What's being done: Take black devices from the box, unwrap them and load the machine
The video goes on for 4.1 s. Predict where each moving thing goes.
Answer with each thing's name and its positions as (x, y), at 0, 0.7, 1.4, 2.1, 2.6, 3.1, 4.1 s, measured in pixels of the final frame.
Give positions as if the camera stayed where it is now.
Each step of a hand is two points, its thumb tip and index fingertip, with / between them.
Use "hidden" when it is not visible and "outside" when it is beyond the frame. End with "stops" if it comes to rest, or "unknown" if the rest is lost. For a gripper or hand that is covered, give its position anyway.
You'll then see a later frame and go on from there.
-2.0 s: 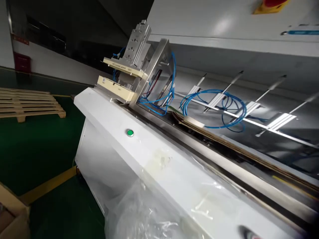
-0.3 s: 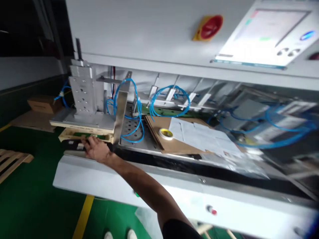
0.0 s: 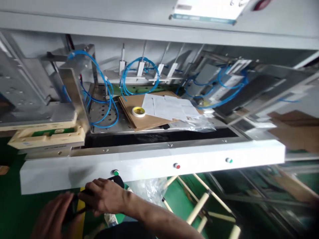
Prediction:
black plastic device: (95, 193) (151, 157) (150, 156) (148, 157) (142, 156) (145, 159) (144, 159)
left hand: (85, 208)/(81, 190) (140, 163)/(138, 151) (129, 175)/(130, 169) (121, 159)/(121, 158) (119, 154)/(116, 152) (135, 163)/(137, 154) (134, 163)/(137, 155)
right hand: (85, 211)/(79, 193) (156, 175)/(151, 170) (162, 168)/(156, 166) (177, 159)/(170, 152) (161, 158)/(157, 150) (147, 158)/(142, 149) (143, 152)/(143, 152)

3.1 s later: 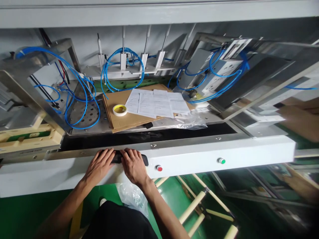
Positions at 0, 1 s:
right hand: (123, 157)/(119, 147) (121, 151)/(122, 150)

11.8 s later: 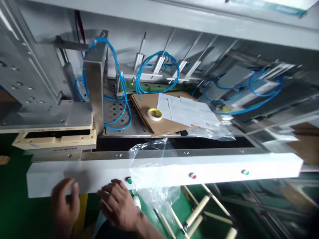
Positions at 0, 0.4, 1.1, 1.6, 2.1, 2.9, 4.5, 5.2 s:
clear plastic wrap: (152, 169) (152, 169) (152, 169) (155, 168) (147, 163) (151, 159) hidden hidden
left hand: (74, 185)/(70, 178) (126, 202)/(130, 191) (130, 199)/(128, 188) (134, 166)/(123, 157) (133, 145)/(130, 150) (134, 147)/(125, 141) unknown
right hand: (100, 202)/(94, 191) (198, 190)/(198, 183) (243, 182)/(245, 177) (186, 176)/(184, 165) (160, 170)/(165, 148) (160, 179)/(163, 158) (168, 203)/(170, 196) unknown

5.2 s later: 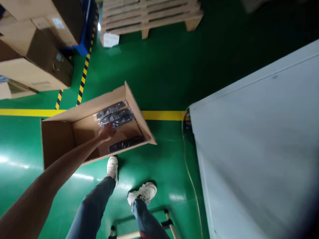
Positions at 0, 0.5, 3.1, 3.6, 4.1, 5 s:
black plastic device: (121, 121) (111, 126) outside outside outside outside
clear plastic wrap: (121, 121) (112, 126) outside outside outside outside

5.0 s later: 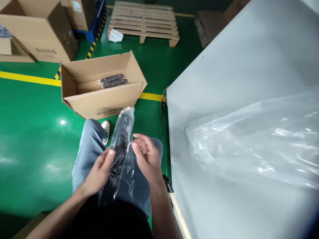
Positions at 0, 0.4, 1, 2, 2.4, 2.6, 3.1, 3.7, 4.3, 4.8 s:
black plastic device: (118, 153) hidden hidden (122, 151) (108, 156) (105, 148) (99, 145) (109, 169) (123, 156) (119, 143)
clear plastic wrap: (123, 154) (125, 166) (133, 172) (129, 150) (128, 153) (122, 140) (113, 143) (134, 162) (141, 168) (127, 155)
right hand: (134, 142)/(134, 137) (145, 139)/(142, 144) (153, 131)/(151, 135) (131, 148)/(126, 146) (150, 141)/(139, 141) (144, 147)/(136, 141) (134, 163)/(134, 159) (159, 132)/(150, 137) (180, 138)/(168, 139) (143, 142)/(144, 131)

